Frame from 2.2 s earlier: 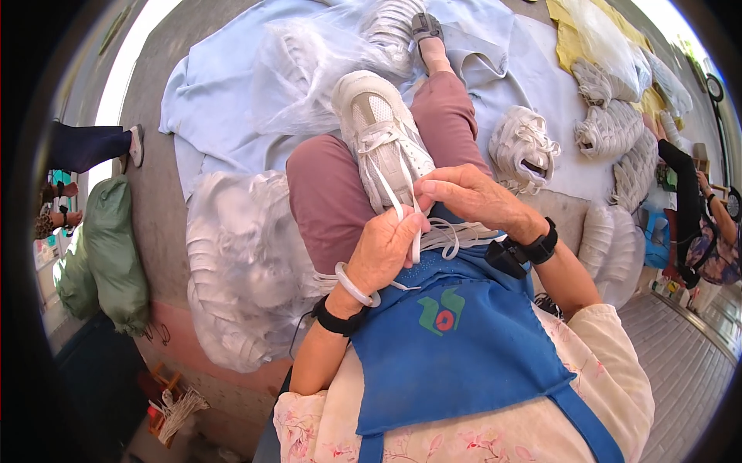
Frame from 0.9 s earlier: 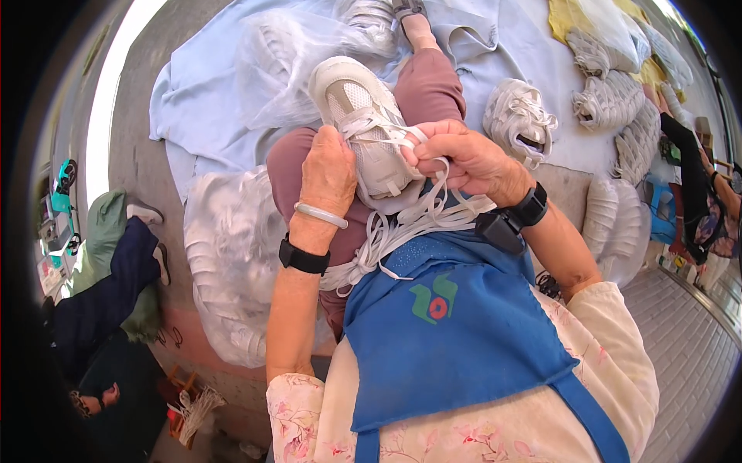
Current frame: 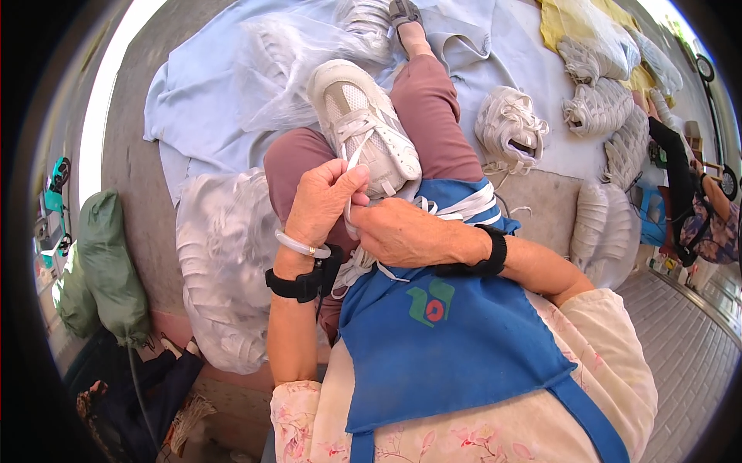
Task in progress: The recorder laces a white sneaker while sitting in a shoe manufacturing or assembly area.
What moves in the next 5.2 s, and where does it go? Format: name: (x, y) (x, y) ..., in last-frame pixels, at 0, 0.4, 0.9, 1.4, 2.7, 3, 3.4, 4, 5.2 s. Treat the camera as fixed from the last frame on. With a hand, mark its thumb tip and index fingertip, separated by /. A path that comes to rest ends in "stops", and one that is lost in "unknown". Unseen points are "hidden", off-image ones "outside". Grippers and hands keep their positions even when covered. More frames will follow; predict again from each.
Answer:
white sneaker: (363, 127) (355, 128) (355, 141) (364, 137) stops
white shoelace: (358, 150) (365, 155) (354, 149) (360, 136) (368, 131) stops
left hand: (367, 174)/(361, 191) (403, 194)/(395, 220) (296, 252)/(312, 283) (155, 352)/(165, 359) (323, 147)/(320, 149) (324, 176)/(321, 174) (319, 149)/(316, 149) (332, 148)/(330, 153) (332, 155)/(332, 140)
right hand: (364, 242)/(365, 231) (424, 178)/(416, 172) (404, 139)/(401, 152) (446, 118)/(452, 142) (432, 109)/(435, 106) (438, 189)/(435, 181) (474, 153)/(477, 151) (433, 170)/(432, 166) (411, 139)/(410, 134)

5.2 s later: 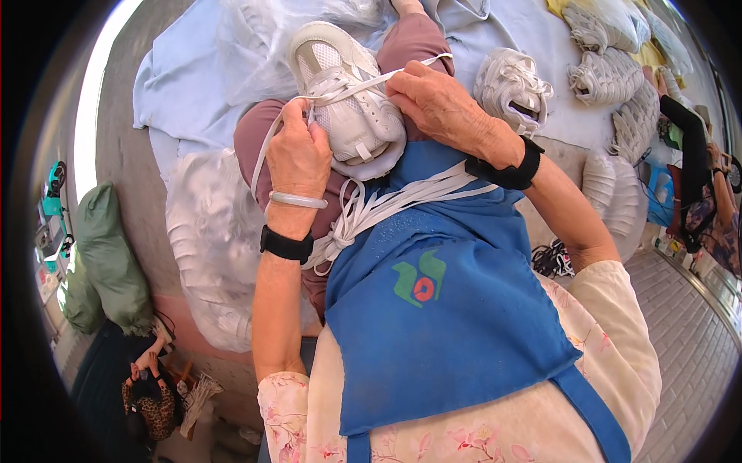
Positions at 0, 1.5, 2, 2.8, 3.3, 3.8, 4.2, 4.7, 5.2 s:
white sneaker: (345, 98) (342, 89) (337, 82) (284, 125) (329, 105) (340, 102) (338, 95) (346, 96) (347, 89)
white shoelace: (345, 90) (334, 91) (335, 86) (287, 123) (334, 110) (341, 102) (340, 96) (347, 101) (357, 98)
left hand: (311, 121)/(309, 104) (363, 109)/(360, 107) (351, 100)/(346, 104) (159, 292)/(168, 290) (170, 390)/(171, 393) (301, 122)/(298, 119) (322, 110)/(318, 103) (306, 109)/(303, 109) (347, 130)/(340, 133)
right hand: (397, 98)/(395, 93) (384, 106)/(379, 92) (375, 110)/(379, 92) (658, 87)/(609, 133) (621, 57)/(605, 54) (382, 86)/(384, 79) (365, 90)/(372, 88) (392, 80)/(396, 79) (387, 81)/(386, 78)

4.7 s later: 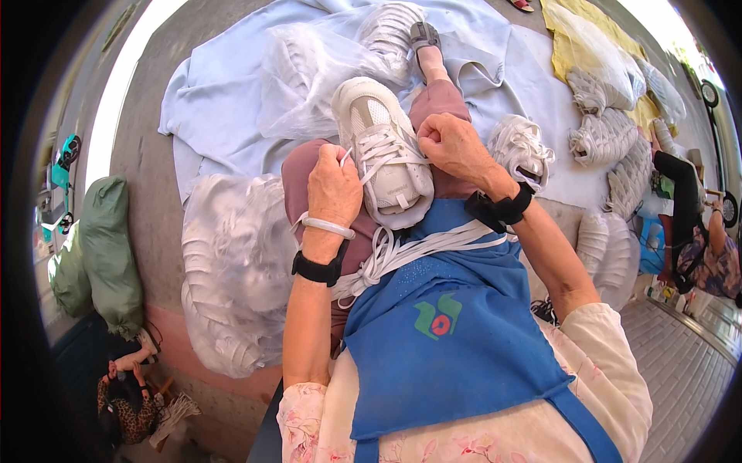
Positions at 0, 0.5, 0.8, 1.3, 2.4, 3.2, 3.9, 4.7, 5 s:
left hand: (347, 156)/(342, 156) (380, 181)/(372, 183) (356, 179)/(348, 175) (348, 182)/(344, 185) (346, 198)/(349, 198) (344, 183)/(346, 177) (345, 171)/(349, 171) (349, 171)/(349, 176) (350, 178)/(344, 167)
right hand: (423, 142)/(426, 141) (420, 142)/(419, 140) (424, 140)/(422, 141) (412, 166)/(404, 145) (464, 161)/(465, 155) (460, 186)/(451, 184) (440, 177)/(440, 173) (431, 157)/(431, 153) (441, 128)/(440, 120)

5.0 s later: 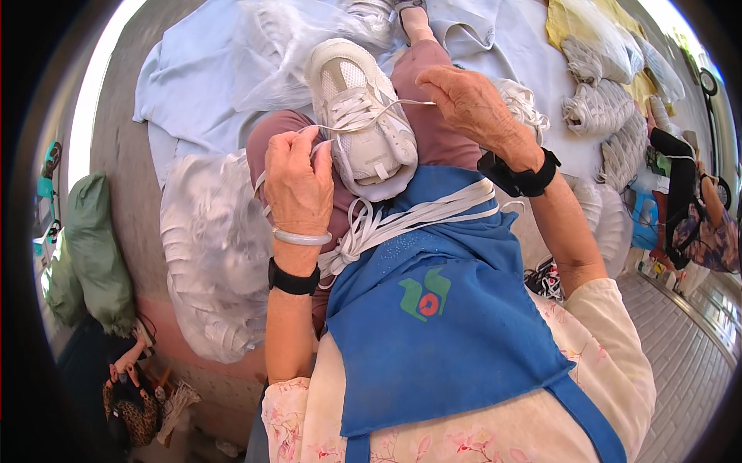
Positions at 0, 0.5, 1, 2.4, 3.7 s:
white shoelace: (359, 123) (355, 121) (354, 117) (351, 114) (376, 113)
left hand: (327, 146)/(319, 135) (337, 154)/(327, 140) (330, 146)/(328, 128) (378, 178)/(378, 170) (346, 136)/(341, 135)
right hand: (428, 89)/(427, 81) (402, 119)/(399, 116) (387, 115)/(388, 109) (394, 141)/(396, 121) (393, 238)/(392, 229)

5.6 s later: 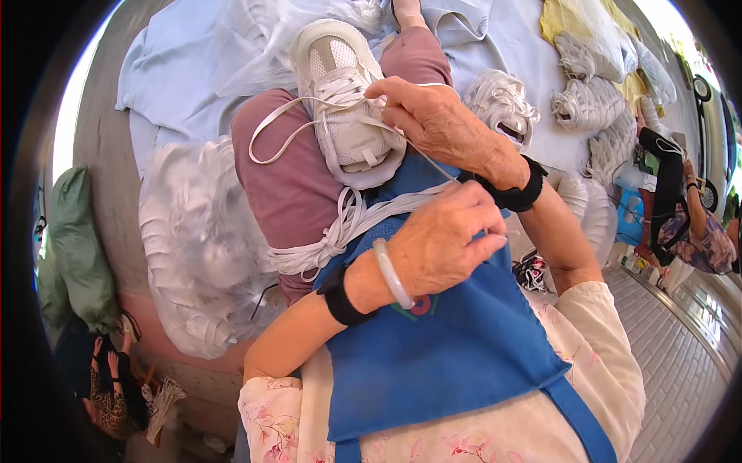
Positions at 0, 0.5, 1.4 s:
white shoelace: (351, 108) (334, 97) (340, 93)
left hand: (495, 232)/(492, 227) (335, 121)/(333, 120) (336, 113)/(329, 113)
right hand: (389, 116)/(380, 112) (370, 110)/(370, 106) (364, 109)/(360, 106)

